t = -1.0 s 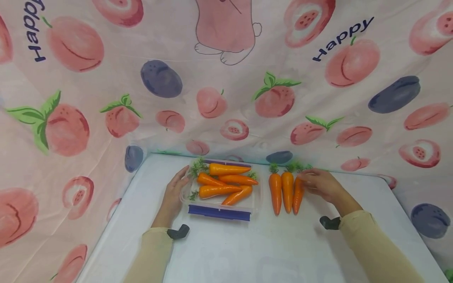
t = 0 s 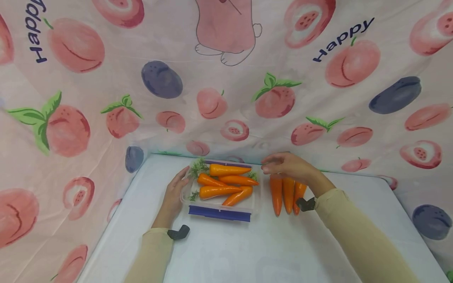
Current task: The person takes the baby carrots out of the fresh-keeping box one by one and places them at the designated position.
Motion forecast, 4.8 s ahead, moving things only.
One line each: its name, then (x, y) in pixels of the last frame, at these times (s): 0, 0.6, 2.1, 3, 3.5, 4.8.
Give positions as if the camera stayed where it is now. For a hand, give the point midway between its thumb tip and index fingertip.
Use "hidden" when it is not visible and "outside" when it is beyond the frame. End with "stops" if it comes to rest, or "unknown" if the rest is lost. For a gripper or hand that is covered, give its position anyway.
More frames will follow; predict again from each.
orange carrot with green leaves: (228, 170) (228, 170) (225, 182) (224, 186) (226, 182) (235, 174)
orange carrot with green leaves: (212, 182) (212, 182) (212, 182) (212, 182) (212, 182) (218, 172)
right hand: (263, 168) (241, 166) (219, 177) (218, 180) (220, 176) (232, 160)

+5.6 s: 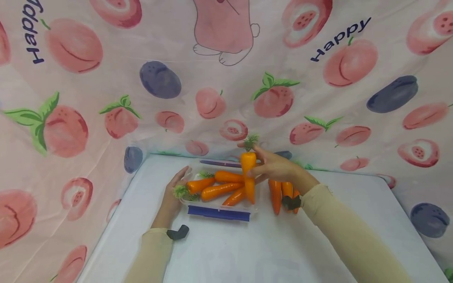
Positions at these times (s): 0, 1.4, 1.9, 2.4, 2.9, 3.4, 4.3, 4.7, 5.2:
orange carrot with green leaves: (249, 175) (304, 179) (316, 184) (315, 190) (314, 191) (312, 192) (310, 194) stops
right hand: (247, 157) (302, 165) (316, 169) (318, 176) (316, 179) stops

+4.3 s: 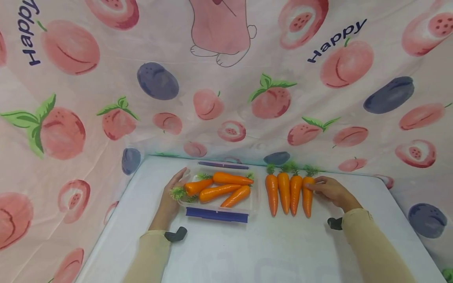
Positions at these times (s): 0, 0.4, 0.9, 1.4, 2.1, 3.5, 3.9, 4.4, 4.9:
right hand: (311, 184) (312, 184) (314, 184) (319, 183) (309, 171) (233, 170) (212, 177) (199, 185) (196, 187)

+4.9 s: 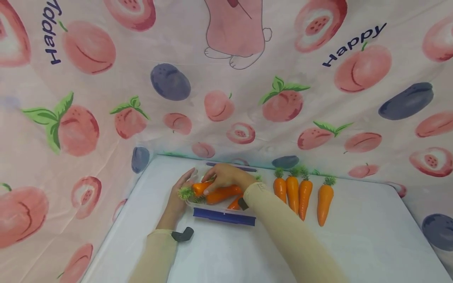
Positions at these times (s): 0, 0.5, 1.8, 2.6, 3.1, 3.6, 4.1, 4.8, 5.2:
orange carrot with green leaves: (204, 188) (204, 188) (211, 195) (225, 181) (243, 169) (268, 168) (288, 170) (315, 182) (336, 185)
right hand: (204, 188) (203, 190) (213, 196) (227, 183) (243, 172) (267, 163) (285, 165) (312, 176) (337, 177)

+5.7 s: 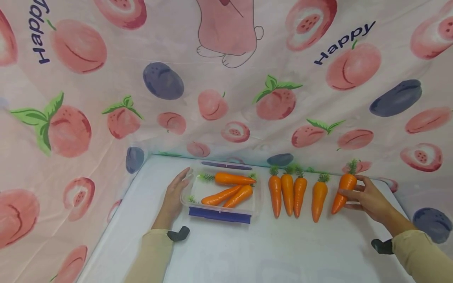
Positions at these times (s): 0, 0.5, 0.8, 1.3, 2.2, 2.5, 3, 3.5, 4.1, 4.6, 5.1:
orange carrot with green leaves: (345, 190) (336, 197) (330, 195) (320, 195) (318, 196) (319, 197) (323, 201) stops
right hand: (346, 183) (339, 189) (332, 188) (322, 188) (320, 190) (323, 189) (329, 190) (331, 188) (315, 182) (295, 178) (271, 175)

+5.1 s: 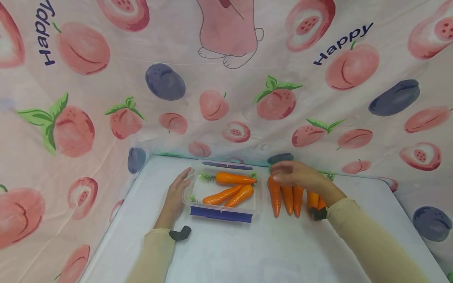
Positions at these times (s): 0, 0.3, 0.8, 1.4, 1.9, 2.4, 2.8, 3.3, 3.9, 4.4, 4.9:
orange carrot with green leaves: (234, 179) (234, 179) (234, 179) (234, 179) (230, 182) (228, 185) (228, 185) (229, 182) (236, 178) (248, 175) (264, 175)
right hand: (272, 175) (259, 172) (239, 169) (227, 174) (221, 180) (219, 183) (220, 183) (221, 179) (229, 173) (242, 169) (260, 167)

